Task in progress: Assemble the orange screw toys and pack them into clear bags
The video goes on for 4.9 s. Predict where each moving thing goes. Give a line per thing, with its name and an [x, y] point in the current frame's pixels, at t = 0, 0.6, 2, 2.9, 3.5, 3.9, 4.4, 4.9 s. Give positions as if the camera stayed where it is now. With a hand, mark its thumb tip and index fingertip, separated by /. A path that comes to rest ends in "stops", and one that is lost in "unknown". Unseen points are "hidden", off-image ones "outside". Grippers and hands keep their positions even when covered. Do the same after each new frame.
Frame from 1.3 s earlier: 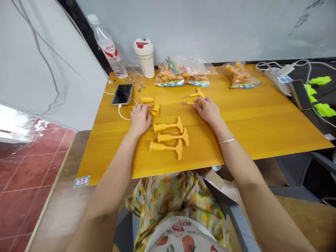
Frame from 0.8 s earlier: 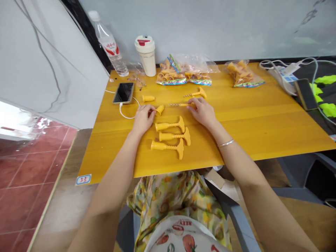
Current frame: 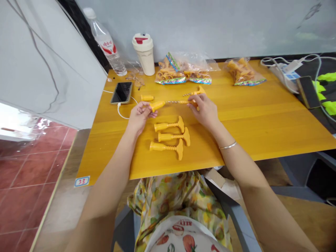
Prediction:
orange T-handle corkscrew: [185, 102] [177, 110] [177, 107] [171, 107] [174, 115] stops
orange plastic cap: [157, 106] [161, 111] [160, 109] [156, 108] [160, 116] stops
orange T-handle corkscrew: [197, 92] [197, 92] [197, 92] [197, 92] [197, 93] [194, 96] [192, 94] [180, 98]
orange plastic cap: [147, 98] [147, 98] [147, 98] [147, 98] [147, 98] [147, 98] [152, 98] [158, 102]
left hand: [155, 106]/[151, 106] [160, 109]/[156, 109] [161, 112]/[160, 106] [157, 110]/[155, 107] [160, 120]/[160, 114] [161, 117]/[160, 112] [153, 103]/[153, 97] [160, 106]/[160, 100]
right hand: [188, 105]/[187, 100] [179, 112]/[180, 107] [183, 106]/[178, 101] [176, 121]/[179, 124] [197, 97]/[196, 91] [197, 97]/[198, 94] [195, 98]/[195, 94] [186, 100]/[184, 96]

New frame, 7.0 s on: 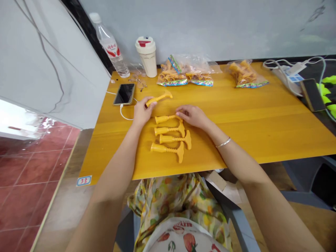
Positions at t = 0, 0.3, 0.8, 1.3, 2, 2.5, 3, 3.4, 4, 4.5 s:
orange screw toy with cap: [168, 150] [168, 150] [168, 150] [168, 150] [168, 150] [168, 150] [168, 150] [168, 150] [168, 150] [168, 158]
orange screw toy with cap: [175, 139] [175, 139] [175, 139] [175, 139] [174, 125] [176, 128] stops
orange screw toy with cap: [170, 130] [170, 130] [170, 130] [168, 120] [171, 118] stops
orange T-handle corkscrew: [175, 116] [174, 116] [176, 109] stops
orange plastic cap: [161, 120] [163, 119] [164, 109] stops
orange T-handle corkscrew: [164, 95] [172, 102] [176, 99] stops
orange plastic cap: [152, 102] [160, 104] [165, 102] stops
clear plastic bag: [195, 64] [195, 64] [195, 64] [195, 64] [195, 64] [195, 64] [193, 67] [179, 77] [117, 145] [108, 151]
left hand: [157, 102]/[155, 99] [163, 105]/[162, 99] [150, 94]/[158, 91] [149, 95]/[157, 93] [150, 94]/[158, 93] [148, 94]/[155, 94] [190, 76]/[185, 55] [152, 81]/[157, 57] [85, 175]/[74, 150] [150, 156]/[144, 145]
right hand: [176, 113]/[176, 112] [179, 115]/[176, 112] [179, 109]/[179, 103] [168, 126]/[170, 121] [163, 153]/[162, 144] [190, 105]/[191, 99] [195, 102]/[199, 95] [196, 102]/[198, 95] [189, 115]/[185, 111] [179, 170]/[173, 156]

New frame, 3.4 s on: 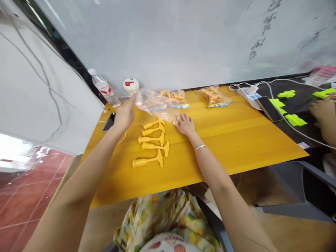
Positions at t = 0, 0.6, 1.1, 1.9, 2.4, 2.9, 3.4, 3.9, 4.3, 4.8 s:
orange screw toy with cap: [149, 160] [149, 160] [149, 169] [137, 185] [140, 183] [136, 189] [133, 194] [133, 192] [118, 192] [122, 182]
clear plastic bag: [156, 105] [96, 170] [85, 179] [83, 190] [96, 178] [94, 179] [85, 188] [86, 190] [109, 180] [124, 171]
left hand: [133, 111]/[135, 94] [65, 201]/[58, 176] [130, 176]/[125, 166] [115, 193]/[119, 192] [118, 177]/[120, 178] [117, 179]/[117, 180] [119, 190]/[122, 190] [113, 190]/[116, 189] [135, 202]/[138, 202] [141, 212]/[144, 212]
right hand: [174, 122]/[177, 116] [163, 136]/[161, 132] [155, 187]/[150, 174] [146, 181]/[149, 182] [147, 188]/[153, 183] [151, 197]/[150, 194] [147, 194]/[152, 192] [147, 194]/[156, 190] [138, 195]/[148, 189] [139, 185]/[151, 182]

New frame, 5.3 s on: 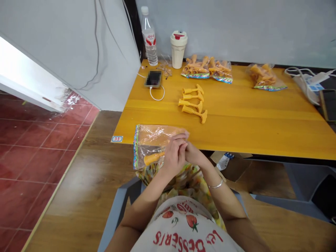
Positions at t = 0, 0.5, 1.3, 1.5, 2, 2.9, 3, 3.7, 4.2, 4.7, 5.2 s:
orange screw toy with cap: [159, 155] [158, 134] [163, 128] stops
orange screw toy with cap: [195, 113] [195, 113] [194, 110] [194, 113] [195, 136] [169, 124] [170, 124] [174, 122] [173, 125] [176, 123] [175, 118]
clear plastic bag: [159, 146] [162, 128] [158, 127] [159, 127] [160, 126] [165, 132] [165, 132] [171, 131] [174, 130] [176, 128] [175, 127]
left hand: [184, 145]/[187, 144] [186, 143]/[185, 137] [173, 140]/[173, 132] [173, 141]/[174, 131] [175, 138]/[178, 124] [189, 153]/[196, 139] [191, 159]/[192, 138] [168, 136]/[168, 132] [162, 134]/[153, 120] stops
right hand: [173, 148]/[172, 151] [172, 137]/[170, 134] [198, 120]/[198, 115] [200, 124]/[197, 115] [202, 154]/[200, 149] [178, 140]/[171, 127] [180, 137]/[177, 122] [187, 131]/[182, 123] [187, 134]/[176, 131] [193, 129]/[187, 116] [188, 126]/[186, 117]

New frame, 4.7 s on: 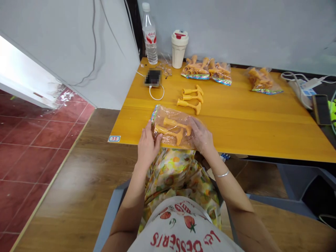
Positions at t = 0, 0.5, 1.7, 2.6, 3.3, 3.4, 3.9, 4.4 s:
orange screw toy with cap: [177, 125] [176, 119] [168, 120] stops
orange screw toy with cap: [190, 105] [190, 105] [190, 105] [211, 120] [213, 141] [207, 143] [201, 133] [193, 139]
clear plastic bag: [176, 129] [175, 127] [179, 129] [171, 125] [168, 125] [169, 126] [164, 126] [161, 126]
left hand: [162, 135]/[151, 120] [162, 135]/[151, 120] [162, 135]/[155, 120] [192, 137]/[183, 117] [189, 133]/[192, 121] [190, 135]/[194, 121] [179, 137]/[186, 125] [175, 138]/[178, 137]
right hand: [192, 130]/[187, 117] [188, 127]/[185, 118] [209, 127]/[203, 127] [216, 135]/[213, 132] [224, 156]/[219, 153] [219, 151]/[213, 149] [218, 131]/[210, 134] [207, 135]/[201, 138]

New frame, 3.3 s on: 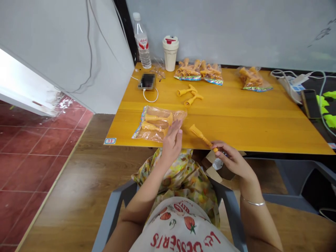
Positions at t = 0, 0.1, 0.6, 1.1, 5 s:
orange screw toy with cap: [203, 138] [197, 139] [190, 131] [183, 137] [159, 125]
clear plastic bag: [160, 125] [161, 125] [156, 126] [153, 126] [168, 127]
left hand: [181, 131]/[183, 120] [182, 133]/[185, 120] [171, 135]/[176, 124] [167, 136]/[169, 135] [150, 117]/[145, 107]
right hand: [216, 152]/[211, 149] [210, 147]/[205, 146] [207, 128]/[201, 132] [198, 133]/[194, 137] [178, 132]/[176, 128]

